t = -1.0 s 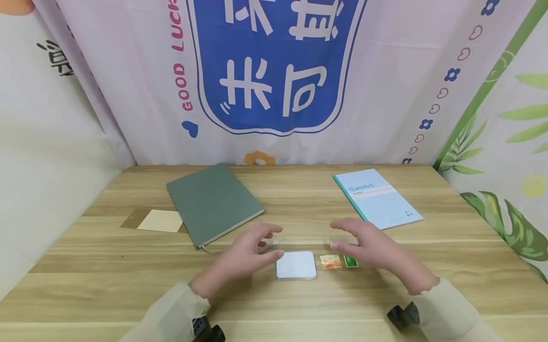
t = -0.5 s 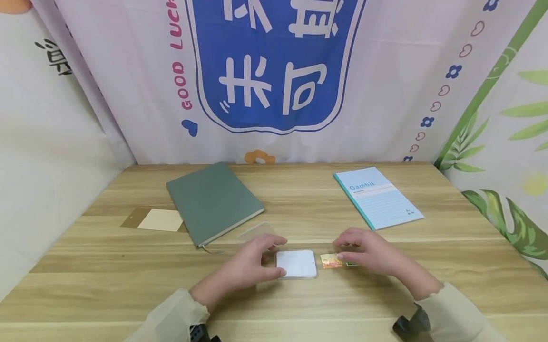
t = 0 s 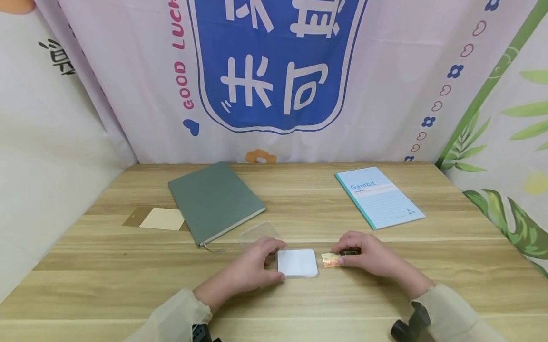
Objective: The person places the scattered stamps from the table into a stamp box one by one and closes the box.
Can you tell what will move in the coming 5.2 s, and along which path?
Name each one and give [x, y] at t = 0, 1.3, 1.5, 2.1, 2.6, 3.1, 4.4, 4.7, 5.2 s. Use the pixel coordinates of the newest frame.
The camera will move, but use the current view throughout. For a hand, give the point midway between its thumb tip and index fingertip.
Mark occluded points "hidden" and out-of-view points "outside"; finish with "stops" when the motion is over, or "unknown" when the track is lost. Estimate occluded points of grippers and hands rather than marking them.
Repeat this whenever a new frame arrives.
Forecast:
orange stamp: [331, 259] [331, 258] [332, 258] [332, 253] [333, 250] [324, 252] [292, 259] stops
right hand: [326, 256] [327, 255] [327, 255] [326, 246] [328, 243] [318, 245] [287, 252] stops

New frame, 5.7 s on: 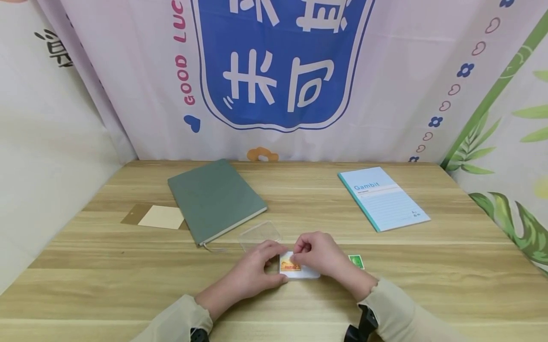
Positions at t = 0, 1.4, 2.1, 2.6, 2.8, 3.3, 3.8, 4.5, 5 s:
green stamp: [356, 261] [356, 261] [356, 263] [355, 261] [356, 261] [356, 262] [356, 261] [349, 257] [333, 256]
right hand: [287, 256] [345, 251] [348, 256] [347, 258] [347, 258] [348, 259] [348, 257] [342, 251] [327, 250]

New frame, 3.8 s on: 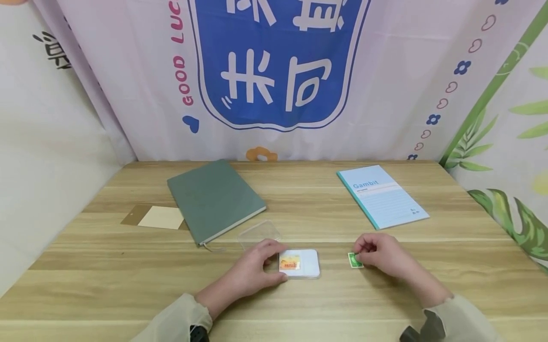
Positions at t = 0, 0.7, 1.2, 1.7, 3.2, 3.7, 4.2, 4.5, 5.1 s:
green stamp: [355, 259] [348, 255] [333, 254] [319, 258] [311, 263] stops
left hand: [281, 261] [281, 262] [280, 262] [281, 262] [280, 262] [281, 261] [254, 234] [245, 235] [246, 241]
right hand: [347, 255] [341, 249] [326, 248] [313, 252] [304, 257] [304, 245] [278, 224] [268, 228] [260, 234]

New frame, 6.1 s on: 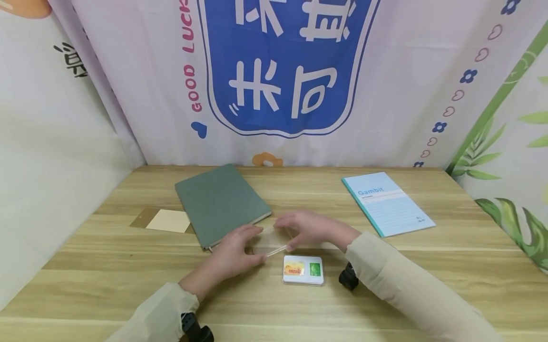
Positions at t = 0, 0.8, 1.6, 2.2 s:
clear plastic box lid: [270, 241] [299, 259] [302, 268] [302, 268]
left hand: [257, 242] [278, 256] [285, 265] [286, 265]
right hand: [272, 236] [299, 254] [306, 268] [306, 264]

